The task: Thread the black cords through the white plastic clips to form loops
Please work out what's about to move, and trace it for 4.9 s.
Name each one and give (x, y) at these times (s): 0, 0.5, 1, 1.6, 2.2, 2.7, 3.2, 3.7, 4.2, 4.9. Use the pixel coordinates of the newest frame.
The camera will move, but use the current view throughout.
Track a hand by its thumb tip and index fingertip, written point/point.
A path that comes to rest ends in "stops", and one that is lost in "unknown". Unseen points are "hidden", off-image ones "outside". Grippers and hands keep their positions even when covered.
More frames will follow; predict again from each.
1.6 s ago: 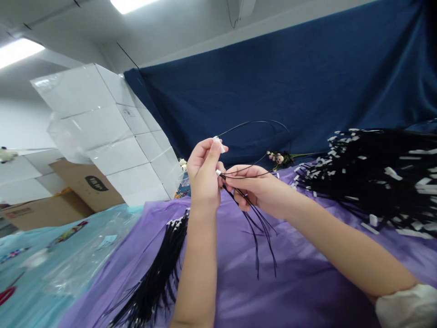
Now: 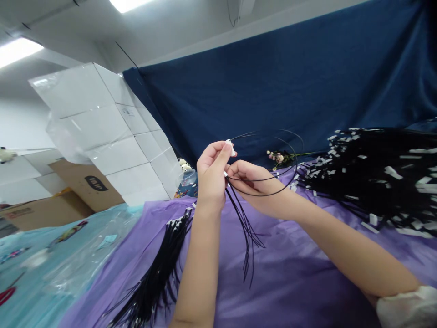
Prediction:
black cord bundle with white clips: (228, 180) (220, 181) (199, 180) (198, 179) (200, 179) (224, 183) (224, 186) (225, 187) (227, 187) (232, 188)
left hand: (232, 141)/(232, 150) (219, 139)/(221, 148) (190, 143)/(197, 143) (191, 145)/(196, 142) (191, 143)/(198, 147) (226, 140)/(225, 147) (230, 145)/(233, 151) (236, 148)/(236, 157) (241, 153)/(240, 160) (246, 153)/(245, 163)
right hand: (231, 183)/(233, 186) (231, 184)/(232, 187) (266, 174)/(266, 180) (348, 96)/(284, 121) outside (252, 165)/(254, 163) (262, 148)/(260, 155) (263, 149)/(260, 157) (257, 155)/(255, 156) (255, 156)/(253, 159)

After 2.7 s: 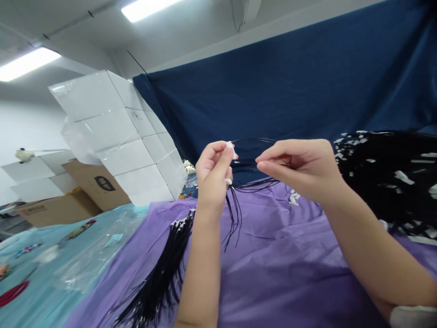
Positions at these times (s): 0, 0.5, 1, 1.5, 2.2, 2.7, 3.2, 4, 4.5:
left hand: (233, 143)/(232, 150) (237, 148)/(240, 154) (242, 151)/(243, 160) (248, 156)/(246, 163) (252, 156)/(251, 166) (232, 148)/(231, 156) (220, 146)/(220, 152) (221, 146)/(221, 152) (226, 145)/(227, 153)
right hand: (258, 168)/(260, 165) (268, 152)/(266, 158) (269, 152)/(266, 160) (263, 158)/(261, 159) (261, 159)/(259, 162) (252, 179)/(255, 181) (233, 196)/(235, 201) (295, 121)/(267, 126) (355, 82)/(305, 120)

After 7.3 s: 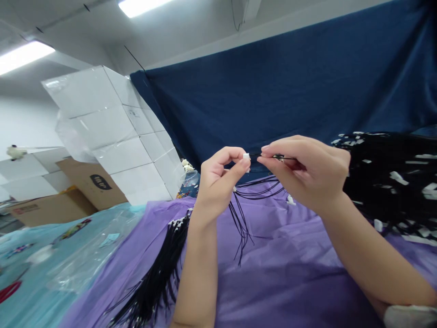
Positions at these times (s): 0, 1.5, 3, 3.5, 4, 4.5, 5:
black cord bundle with white clips: (237, 190) (212, 180) (211, 181) (212, 180) (212, 180) (223, 185) (225, 187)
left hand: (250, 159)/(249, 163) (202, 141)/(207, 149) (203, 150)/(205, 156) (203, 150)/(206, 154) (201, 147)/(205, 152) (226, 146)/(226, 156) (231, 148)/(232, 156)
right hand: (264, 156)/(265, 157) (268, 159)/(274, 151) (228, 214)/(231, 218) (253, 177)/(270, 161) (366, 114)/(320, 110) (261, 158)/(280, 136) (262, 160)/(278, 148)

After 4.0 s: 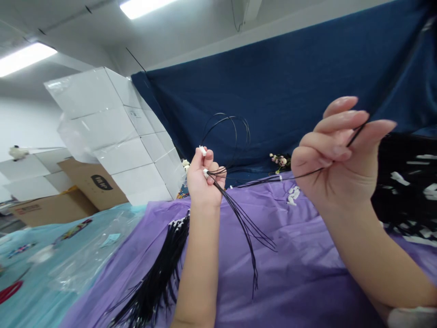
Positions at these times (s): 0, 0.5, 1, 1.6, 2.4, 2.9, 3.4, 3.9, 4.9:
black cord bundle with white clips: (214, 180) (225, 185) (226, 187) (227, 188) (236, 190) (227, 184) (223, 183) (223, 183) (233, 184)
left hand: (202, 147)/(206, 152) (227, 146)/(227, 156) (232, 148)/(233, 156) (236, 151)/(236, 158) (251, 156)/(250, 163) (230, 146)/(230, 154) (223, 144)/(223, 153) (221, 144)/(220, 154) (236, 144)/(235, 152)
right hand: (366, 115)/(321, 110) (262, 158)/(281, 136) (263, 161)/(279, 148) (267, 157)/(271, 158) (266, 159)/(270, 171) (254, 185)/(248, 188) (250, 201)/(229, 211) (251, 195)/(245, 201) (282, 154)/(292, 153)

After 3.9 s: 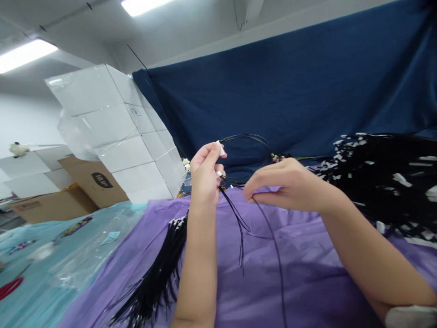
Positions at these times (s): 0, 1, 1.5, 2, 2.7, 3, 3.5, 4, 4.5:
black cord bundle with white clips: (225, 182) (236, 183) (239, 184) (242, 185) stops
left hand: (224, 142)/(222, 152) (239, 143)/(238, 150) (244, 144)/(241, 150) (252, 150)/(251, 151) (254, 155)/(255, 155) (256, 159)/(257, 160) (256, 164)/(256, 162) (260, 165)/(259, 166) (259, 162)/(259, 161)
right hand: (254, 195)/(248, 201) (287, 153)/(297, 151) (293, 137)/(282, 175) (260, 159)/(267, 190) (265, 153)/(268, 194) (264, 156)/(270, 199) (259, 161)/(261, 196) (260, 164)/(254, 196) (259, 160)/(264, 188)

